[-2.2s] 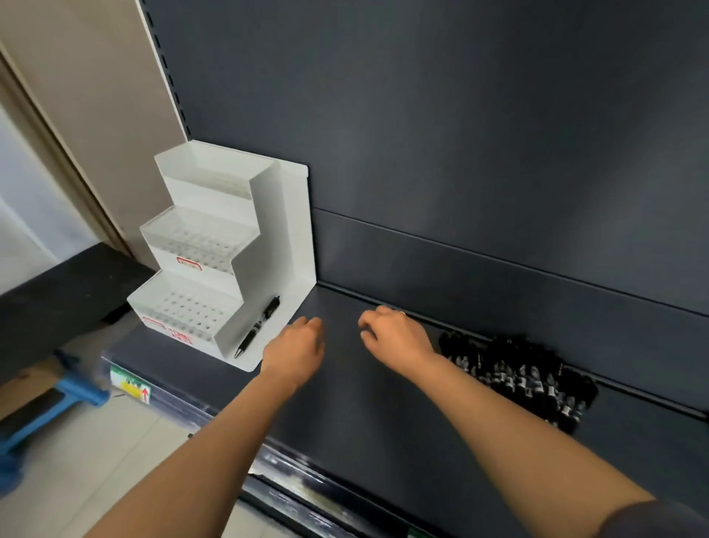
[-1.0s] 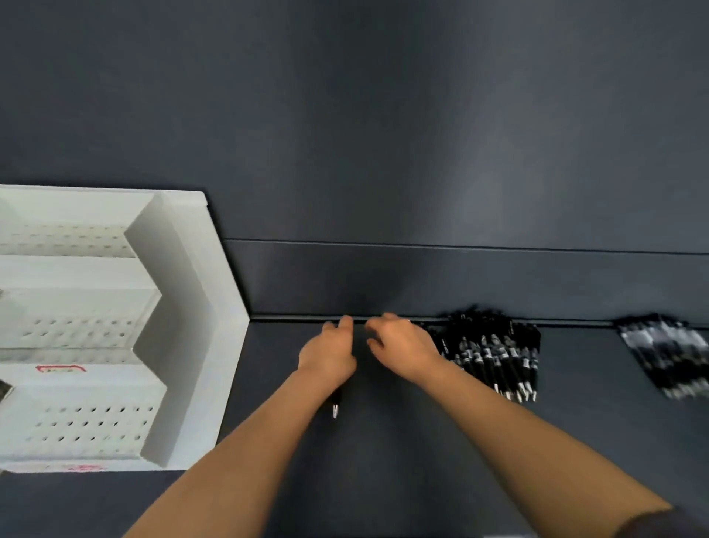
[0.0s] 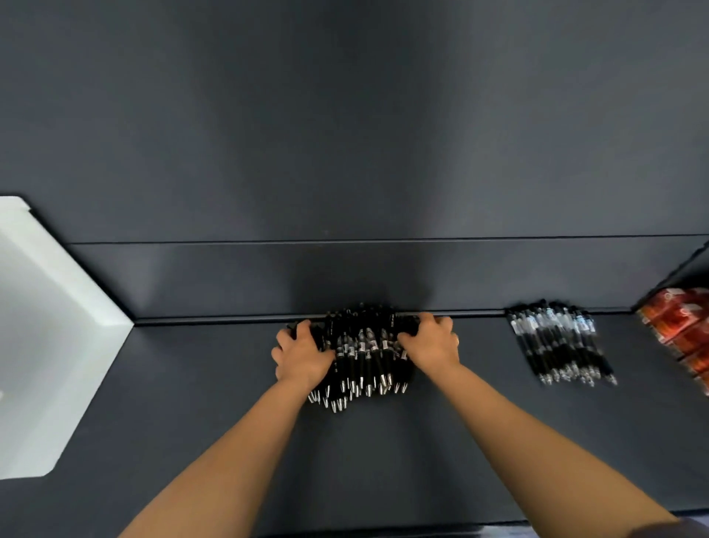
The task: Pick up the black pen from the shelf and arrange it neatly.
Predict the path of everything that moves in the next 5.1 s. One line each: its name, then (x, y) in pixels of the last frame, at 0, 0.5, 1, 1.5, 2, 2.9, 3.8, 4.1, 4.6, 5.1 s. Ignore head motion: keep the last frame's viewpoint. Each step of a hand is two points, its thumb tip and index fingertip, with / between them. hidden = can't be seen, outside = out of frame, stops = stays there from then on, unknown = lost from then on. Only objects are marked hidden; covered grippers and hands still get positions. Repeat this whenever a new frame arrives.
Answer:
large bundle of black pens: (360, 355) (348, 357) (280, 357) (246, 359) (250, 357) stops
bundle of clear-barrel pens: (561, 342) (561, 342) (561, 342) (561, 342) (561, 342) (561, 342) (544, 336) (538, 336) (566, 342) (566, 342)
left hand: (330, 349)/(307, 320) (341, 345)/(309, 321) (267, 339)/(244, 316) (232, 347)/(212, 315) (227, 349)/(231, 324) (418, 338)/(419, 323) (569, 380)/(559, 358) (560, 375)/(543, 340) (478, 338)/(475, 330) (306, 341)/(308, 339)
right hand: (402, 333)/(419, 318) (352, 336)/(381, 314) (280, 338)/(312, 315) (243, 342)/(279, 313) (257, 349)/(283, 318) (439, 330)/(442, 314) (570, 350)/(581, 327) (564, 346)/(582, 319) (494, 317)/(495, 310) (328, 326)/(332, 322)

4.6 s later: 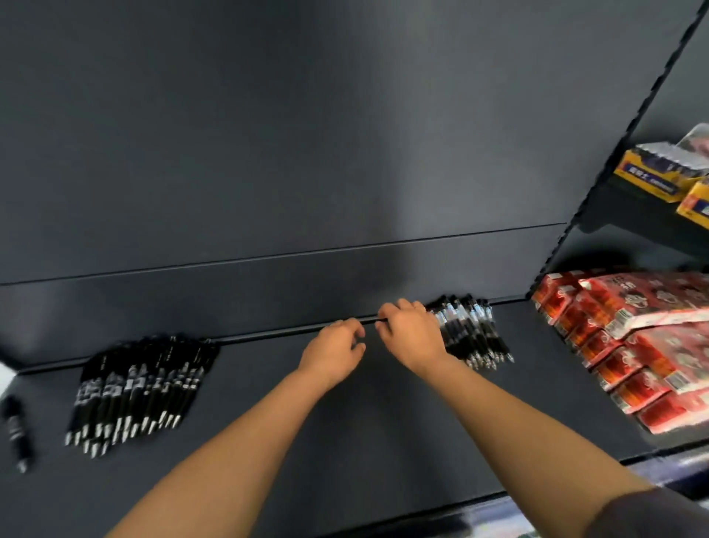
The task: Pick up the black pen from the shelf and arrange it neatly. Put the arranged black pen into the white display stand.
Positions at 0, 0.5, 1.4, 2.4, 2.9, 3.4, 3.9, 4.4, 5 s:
black pen: hidden hidden hidden (135, 341) outside outside outside outside outside
black pen: hidden hidden hidden (162, 341) outside outside outside outside outside
left hand: (362, 342)/(362, 334) (186, 368)/(189, 366) (129, 381)/(116, 379) (100, 352)/(112, 339) outside outside outside outside outside
right hand: (377, 318)/(382, 312) (206, 349)/(217, 345) (151, 369)/(157, 372) (134, 333)/(139, 336) outside outside outside outside outside

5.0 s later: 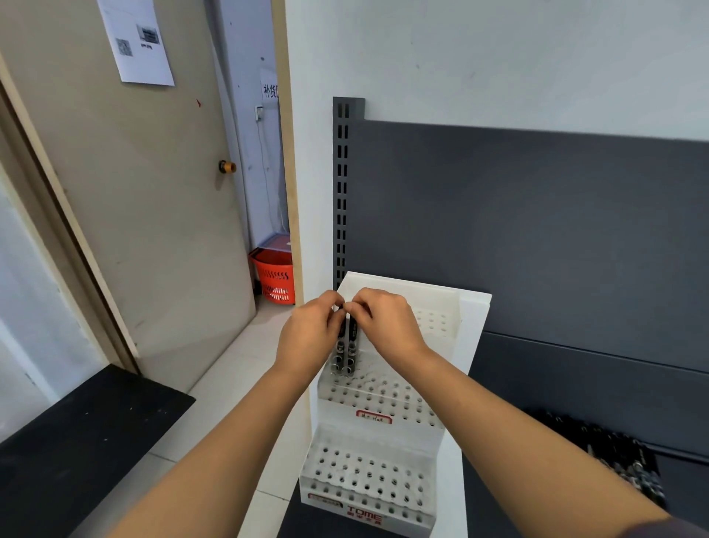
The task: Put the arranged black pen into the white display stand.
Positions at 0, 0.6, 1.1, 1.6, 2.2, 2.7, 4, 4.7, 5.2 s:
black pen: (498, 470) (498, 470) (498, 470) (505, 487) (491, 477) (503, 392) (365, 325) (359, 347) (359, 347)
black pen: hidden hidden hidden hidden (514, 440) (512, 427) (380, 327) (371, 344) (370, 342)
left hand: (340, 306)/(341, 302) (445, 302)/(443, 297) (555, 400)/(552, 390) (508, 455)/(492, 435) (495, 439)/(489, 418) (525, 390)/(525, 379) (376, 290)/(364, 283) (366, 290)/(355, 295) (369, 288)/(367, 291)
right hand: (346, 300)/(357, 313) (462, 300)/(458, 304) (572, 413)/(559, 409) (533, 438)/(522, 430) (512, 410)/(515, 414) (533, 379)/(530, 386) (394, 287)/(388, 292) (373, 297)/(369, 306) (381, 300)/(374, 299)

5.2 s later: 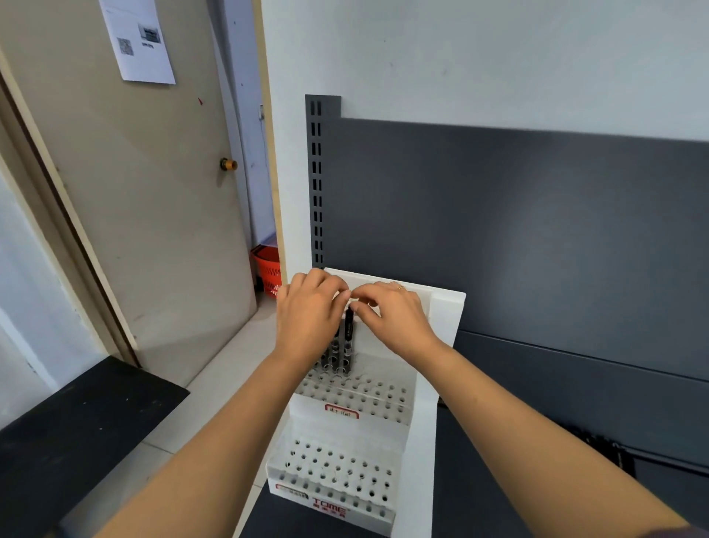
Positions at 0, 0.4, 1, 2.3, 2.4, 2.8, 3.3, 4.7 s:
black pen: hidden hidden hidden (515, 411) (511, 401) (447, 351) (367, 314) (363, 344)
black pen: hidden hidden hidden (552, 424) (543, 415) (475, 365) (396, 326) (374, 346)
left hand: (342, 285)/(342, 288) (437, 301)/(437, 306) (540, 426)/(530, 411) (533, 392)/(527, 383) (531, 380)/(523, 366) (457, 322)/(463, 277) (370, 289)/(370, 265) (366, 289)/(371, 289)
right hand: (354, 297)/(349, 296) (462, 306)/(460, 306) (564, 441)/(550, 432) (561, 378)/(565, 389) (555, 365)/(555, 377) (494, 309)/(488, 315) (412, 286)/(405, 291) (405, 292)/(401, 285)

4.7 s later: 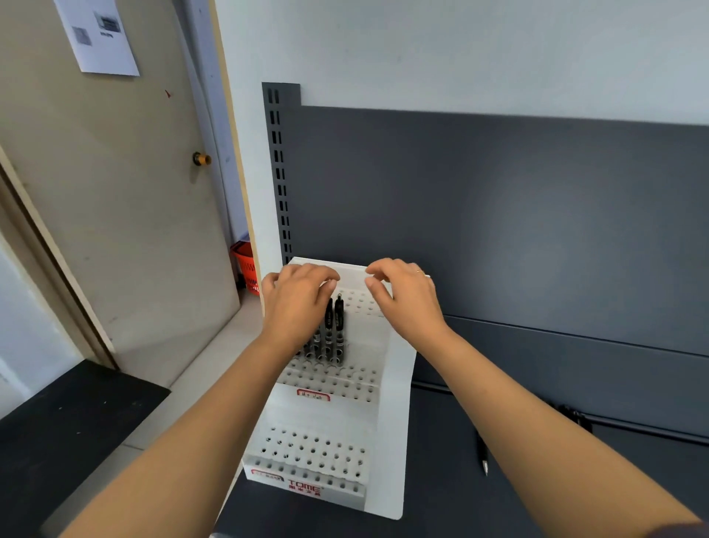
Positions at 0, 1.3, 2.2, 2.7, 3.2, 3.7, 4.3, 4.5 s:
black pen: (482, 453) (476, 447) (467, 467) (478, 422) (460, 350) (362, 309) (356, 327) (356, 329)
black pen: hidden hidden (502, 431) (509, 408) (469, 356) (393, 319) (369, 331) (370, 332)
left hand: (331, 274)/(337, 274) (495, 410)/(491, 404) (477, 423)/(470, 408) (490, 391)/(496, 372) (478, 315)/(476, 296) (373, 273)/(368, 257) (360, 292)/(360, 279) (357, 288)/(361, 280)
right hand: (369, 274)/(366, 269) (523, 398)/(524, 390) (507, 394)/(506, 396) (522, 364)/(525, 366) (493, 304)/(485, 303) (412, 269)/(404, 267) (369, 289)/(362, 289) (370, 293)/(364, 296)

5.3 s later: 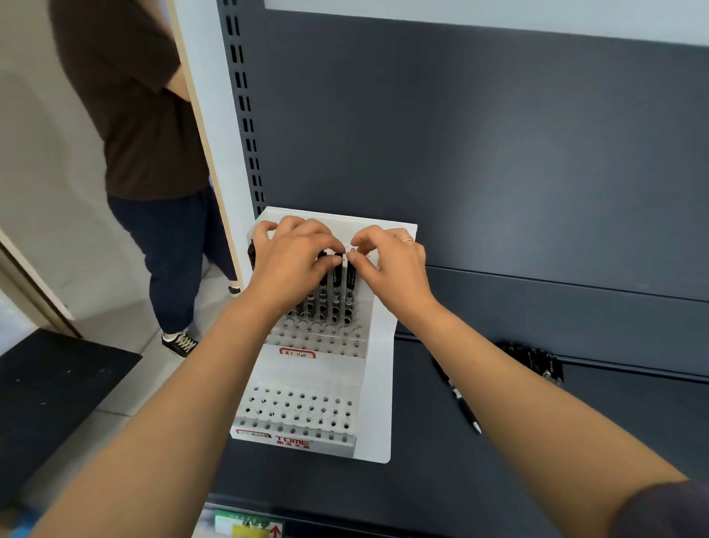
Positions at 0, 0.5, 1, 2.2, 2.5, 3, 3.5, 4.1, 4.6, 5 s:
black pen: (336, 288) (320, 285) stops
black pen: (350, 288) (333, 284) stops
black pen: (460, 397) (460, 397) (460, 397) (479, 358) (493, 327) (405, 290) (347, 270) (354, 295) stops
black pen: hidden hidden hidden (513, 346) (532, 324) (445, 277) (369, 282) (372, 299) stops
left hand: (339, 248)/(343, 243) (441, 247)/(437, 253) (524, 311)/(521, 308) (476, 336)/(477, 305) (490, 298)/(489, 267) (395, 235)/(396, 215) (349, 228)/(336, 219) (371, 253)/(356, 249) (384, 250)/(376, 242) (478, 291)/(472, 290)
right hand: (351, 248)/(351, 240) (442, 262)/(441, 258) (535, 327)/(528, 322) (495, 316)/(490, 308) (503, 280)/(501, 285) (428, 224)/(421, 230) (373, 244)/(364, 234) (378, 251)/(367, 244) (395, 253)/(387, 245) (479, 298)/(471, 292)

